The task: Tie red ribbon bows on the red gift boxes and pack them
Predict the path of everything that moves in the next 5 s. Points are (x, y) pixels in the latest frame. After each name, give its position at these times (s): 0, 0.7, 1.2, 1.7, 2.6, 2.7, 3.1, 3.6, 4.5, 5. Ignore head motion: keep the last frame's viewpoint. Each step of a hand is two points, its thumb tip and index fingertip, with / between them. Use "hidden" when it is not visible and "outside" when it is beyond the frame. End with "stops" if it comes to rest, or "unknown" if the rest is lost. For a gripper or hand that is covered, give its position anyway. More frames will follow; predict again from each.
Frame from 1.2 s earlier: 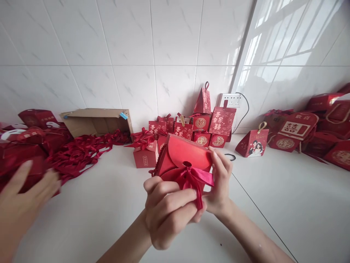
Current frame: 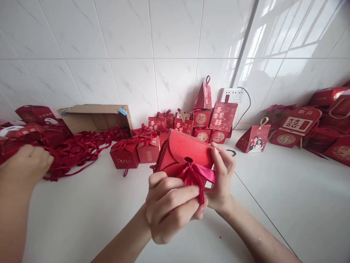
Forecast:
red gift box with gold emblem, satin bow and cord handle: (185, 161) (185, 161) (184, 161) (184, 160) (186, 153) (185, 156) (195, 163) (198, 147) hidden hidden
left hand: (199, 195)/(196, 203) (199, 194)/(195, 201) (199, 193)/(195, 200) (198, 192)/(195, 199) (171, 160)/(167, 160) (156, 150)/(155, 149) unknown
right hand: (187, 182)/(215, 148) (186, 181)/(214, 148) (189, 179)/(212, 148) (189, 179)/(212, 147) (186, 165)/(199, 141) (194, 153)/(195, 146) (207, 159)/(195, 169) (220, 133)/(215, 134) unknown

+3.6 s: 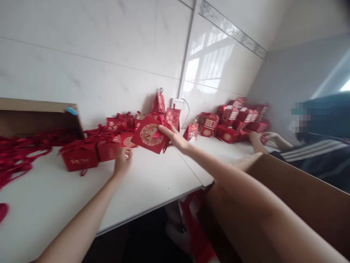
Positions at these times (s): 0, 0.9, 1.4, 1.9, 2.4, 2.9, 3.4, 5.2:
red gift box with gold emblem, satin bow and cord handle: (151, 134) (270, 169) (290, 188) (289, 191) outside (345, 234) outside hidden
right hand: (162, 124)/(161, 127) (283, 166)/(263, 169) (306, 186)/(285, 186) (307, 188)/(285, 189) outside outside/(349, 239) outside (131, 160)/(132, 147)

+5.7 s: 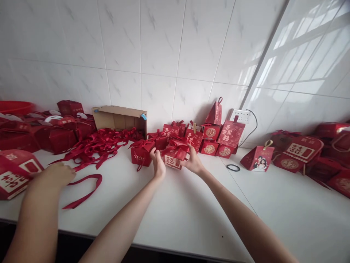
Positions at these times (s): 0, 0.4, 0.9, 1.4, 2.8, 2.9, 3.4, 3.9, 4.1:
red gift box with gold characters and ribbon bow: (175, 155) (191, 165) (193, 164) (192, 169) (191, 167) (191, 167) (190, 167) (188, 165) (188, 165)
left hand: (156, 150)/(156, 148) (189, 163)/(182, 151) (190, 163)/(183, 151) (188, 161)/(181, 155) (190, 163)/(182, 151) (191, 164)/(182, 150) (193, 167)/(184, 155) (188, 161)/(177, 153) (189, 162)/(178, 154)
right hand: (177, 161)/(185, 142) (198, 181)/(202, 152) (205, 170)/(206, 163) (204, 162)/(204, 171) (205, 161)/(202, 170) (205, 162)/(203, 171) (204, 162)/(203, 170) (186, 181)/(185, 185) (182, 177)/(182, 187)

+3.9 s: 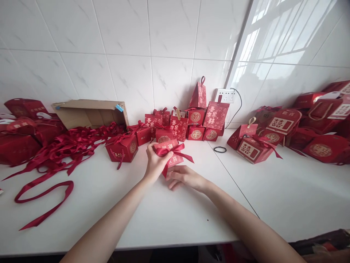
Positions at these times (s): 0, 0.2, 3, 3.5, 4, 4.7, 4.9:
red gift box with gold characters and ribbon bow: (170, 156) (170, 156) (170, 155) (169, 155) (175, 156) stops
right hand: (168, 173)/(169, 177) (162, 170)/(165, 179) (179, 163)/(184, 167) (183, 168)/(189, 171) (183, 152)/(189, 156) stops

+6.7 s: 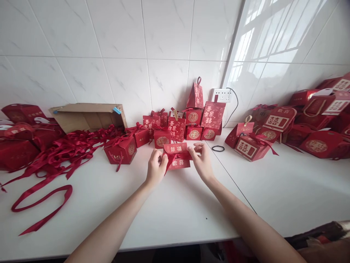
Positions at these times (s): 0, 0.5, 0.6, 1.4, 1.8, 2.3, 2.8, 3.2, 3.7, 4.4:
left hand: (165, 154)/(162, 161) (169, 155)/(163, 162) (167, 153)/(162, 161) (178, 159)/(168, 145) (178, 159)/(166, 147) (177, 158)/(166, 147) (173, 157)/(162, 147) (174, 156)/(163, 147) (179, 158)/(167, 148) (167, 152)/(165, 155)
right hand: (189, 149)/(192, 150) (173, 168)/(169, 165) (173, 167)/(170, 168) (170, 174)/(166, 173) (167, 178)/(164, 177) (162, 192)/(160, 186) (182, 155)/(190, 162) (189, 168)/(196, 171) (180, 153)/(189, 160) (181, 152)/(182, 157)

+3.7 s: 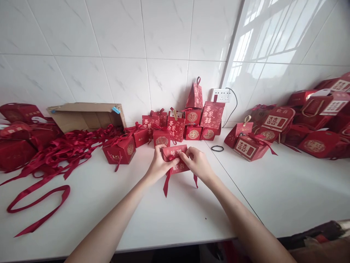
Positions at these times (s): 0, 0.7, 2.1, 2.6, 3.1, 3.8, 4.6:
left hand: (178, 159)/(166, 148) (166, 152)/(164, 155) (165, 150)/(166, 147) (170, 155)/(171, 154) (171, 157)/(172, 157) (172, 157)/(173, 156) (172, 157)/(166, 147)
right hand: (179, 153)/(188, 160) (180, 152)/(182, 157) (171, 167)/(169, 167) (170, 173)/(166, 173) (166, 177)/(162, 178) (181, 168)/(192, 175) (178, 156)/(182, 155)

